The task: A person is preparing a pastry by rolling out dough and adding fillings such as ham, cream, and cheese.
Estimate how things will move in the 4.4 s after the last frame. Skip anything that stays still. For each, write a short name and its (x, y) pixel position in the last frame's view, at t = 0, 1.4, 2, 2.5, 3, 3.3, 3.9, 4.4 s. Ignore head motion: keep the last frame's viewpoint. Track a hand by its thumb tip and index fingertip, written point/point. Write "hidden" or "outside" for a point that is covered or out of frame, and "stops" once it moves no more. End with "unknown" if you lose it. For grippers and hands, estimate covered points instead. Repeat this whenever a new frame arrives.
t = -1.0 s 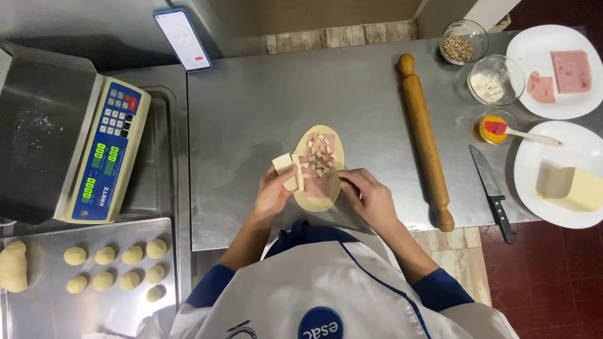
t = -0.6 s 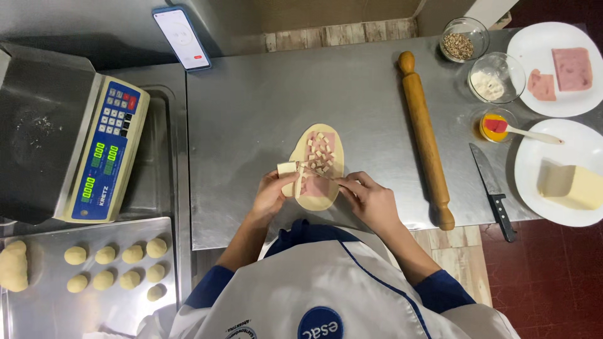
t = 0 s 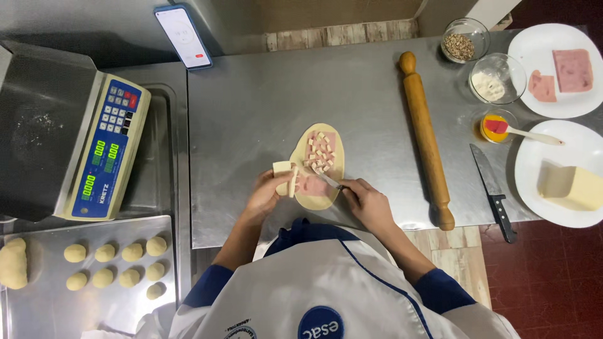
right hand: (344, 191)/(338, 185) (339, 196)/(332, 192) (340, 201)/(336, 192) (335, 202)/(329, 191) (341, 200)/(332, 191) (342, 201)/(333, 194) (351, 205)/(349, 195) (357, 203)/(352, 196)

